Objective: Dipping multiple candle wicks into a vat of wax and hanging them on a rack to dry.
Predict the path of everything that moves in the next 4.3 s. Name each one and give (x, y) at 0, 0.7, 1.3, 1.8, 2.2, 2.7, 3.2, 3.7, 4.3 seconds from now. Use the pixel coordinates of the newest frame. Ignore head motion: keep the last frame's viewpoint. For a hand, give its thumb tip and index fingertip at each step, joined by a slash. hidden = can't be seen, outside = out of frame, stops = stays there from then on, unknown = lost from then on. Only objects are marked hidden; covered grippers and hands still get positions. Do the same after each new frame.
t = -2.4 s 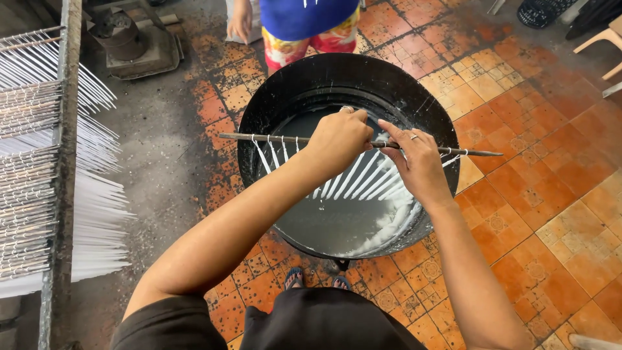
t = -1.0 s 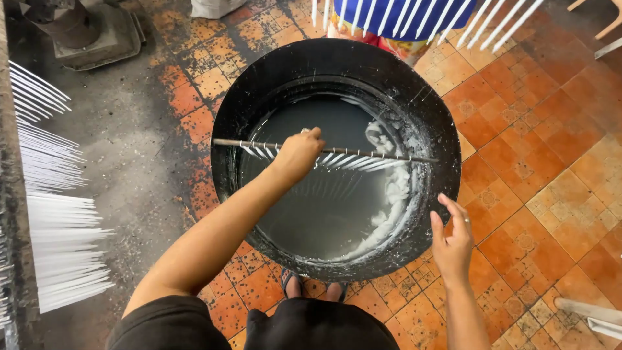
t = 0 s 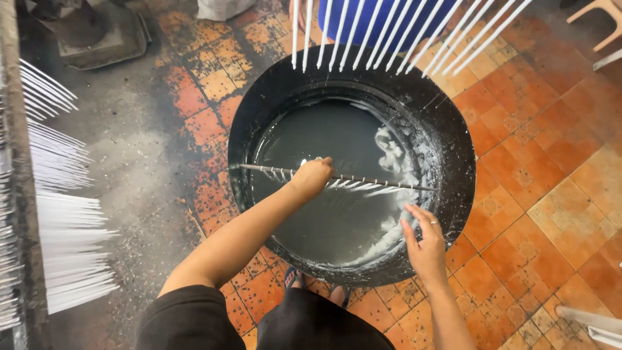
wooden rod with hanging white candle wicks: (338, 182) (375, 178) (405, 175) (369, 178) (345, 157) (335, 151) (319, 190) (335, 167) (327, 160)
left hand: (323, 174)/(323, 178) (351, 155)/(355, 148) (377, 146)/(384, 134) (353, 162)/(357, 154) (341, 140)/(327, 143) (321, 147)/(316, 151) (296, 185)/(307, 191) (322, 156)/(323, 161) (325, 125)/(332, 120)
right hand: (403, 222)/(406, 206) (430, 180)/(432, 157) (482, 162)/(485, 139) (476, 201)/(511, 172) (391, 265)/(399, 255) (343, 250)/(349, 237) (349, 240)/(354, 232) (368, 202)/(375, 192) (370, 159)/(379, 143)

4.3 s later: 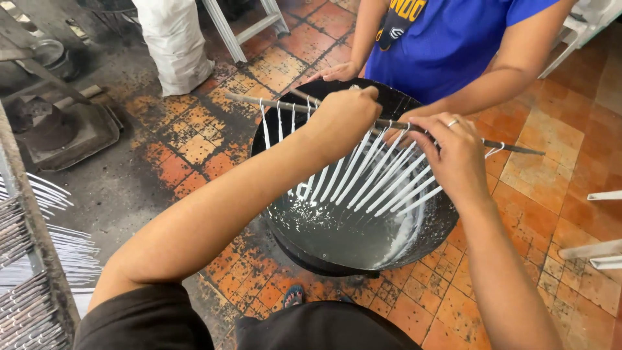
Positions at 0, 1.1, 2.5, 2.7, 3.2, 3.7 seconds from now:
wooden rod with hanging white candle wicks: (374, 146) (375, 124) (384, 128) (368, 134) (355, 143) (340, 189)
left hand: (362, 124)/(368, 118) (365, 102)/(362, 83) (381, 116)/(374, 109) (368, 126)/(363, 119) (347, 140)/(343, 137) (330, 192)/(327, 186)
right hand: (410, 131)/(411, 120) (444, 98)/(450, 88) (443, 112)/(452, 89) (464, 155)/(465, 145) (368, 229)/(371, 224) (365, 225)/(367, 221)

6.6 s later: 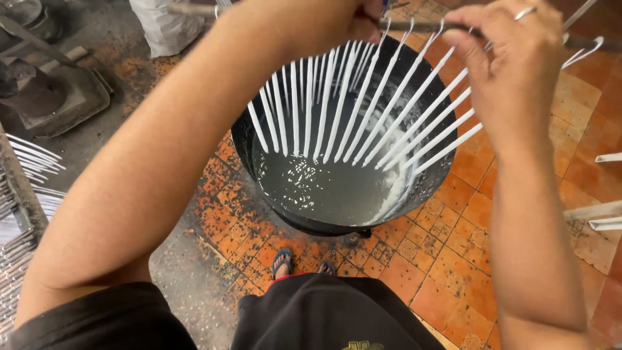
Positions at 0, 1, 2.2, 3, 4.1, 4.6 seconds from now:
wooden rod with hanging white candle wicks: (374, 78) (349, 141) (326, 161) (337, 99) (344, 19) (351, 50)
left hand: (374, 35)/(371, 38) (338, 136)/(338, 128) (311, 162)/(311, 163) (329, 89)/(327, 86) unknown
right hand: (443, 26)/(451, 16) (357, 199)/(359, 199) (335, 191)/(334, 193) (372, 94)/(377, 79) outside (517, 14)/(499, 11)

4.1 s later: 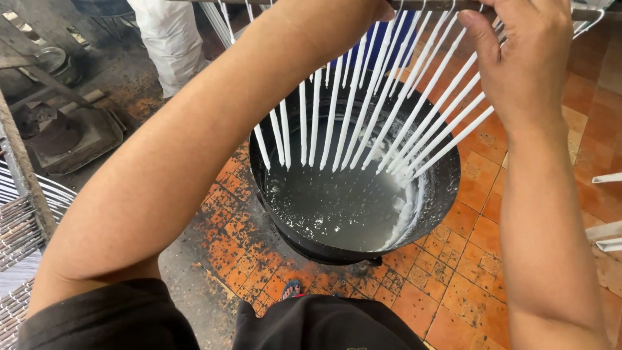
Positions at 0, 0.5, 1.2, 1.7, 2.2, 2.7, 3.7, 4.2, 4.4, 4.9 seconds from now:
wooden rod with hanging white candle wicks: (374, 78) (376, 100) (378, 122) (354, 169) (350, 181) (382, 118) (387, 105) (391, 109) (394, 109) (383, 111)
right hand: (463, 10)/outside (521, 81)/(505, 77) (368, 238)/(366, 237) (362, 230)/(365, 234) (364, 229)/(366, 231) (385, 194)/(383, 201) (358, 240)/(363, 253) (360, 237)/(360, 242) (360, 236)/(361, 240) (362, 235)/(363, 248)

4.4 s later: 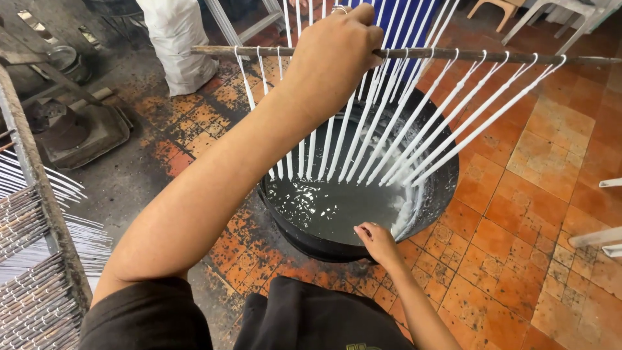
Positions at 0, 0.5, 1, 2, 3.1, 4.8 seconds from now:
wooden rod with hanging white candle wicks: (384, 94) (374, 97) (361, 114) (339, 193) (343, 155) hidden
left hand: (379, 60)/(369, 53) (373, 70)/(362, 60) (356, 102)/(347, 99) (325, 195)/(326, 196) (328, 148)/(330, 150) unknown
right hand: (355, 228)/(356, 232) (357, 226)/(358, 239) (363, 213)/(362, 219) (365, 196)/(364, 198) (383, 170)/(384, 171) outside

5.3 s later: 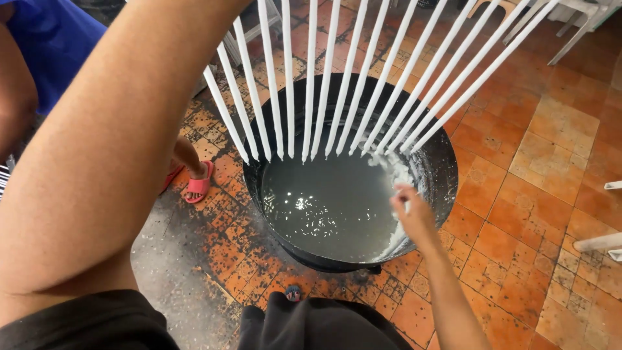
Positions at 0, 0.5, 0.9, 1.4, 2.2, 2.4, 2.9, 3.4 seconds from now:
wooden rod with hanging white candle wicks: hidden hidden (349, 133) (342, 163) (339, 204) (341, 192) (348, 171) (369, 127)
right hand: (392, 204)/(393, 192) (362, 230)/(365, 231) (365, 226)/(367, 230) (363, 224)/(366, 228) (365, 224)/(368, 228) (365, 226)/(367, 228) (363, 232)/(366, 239) (365, 233)/(371, 252)

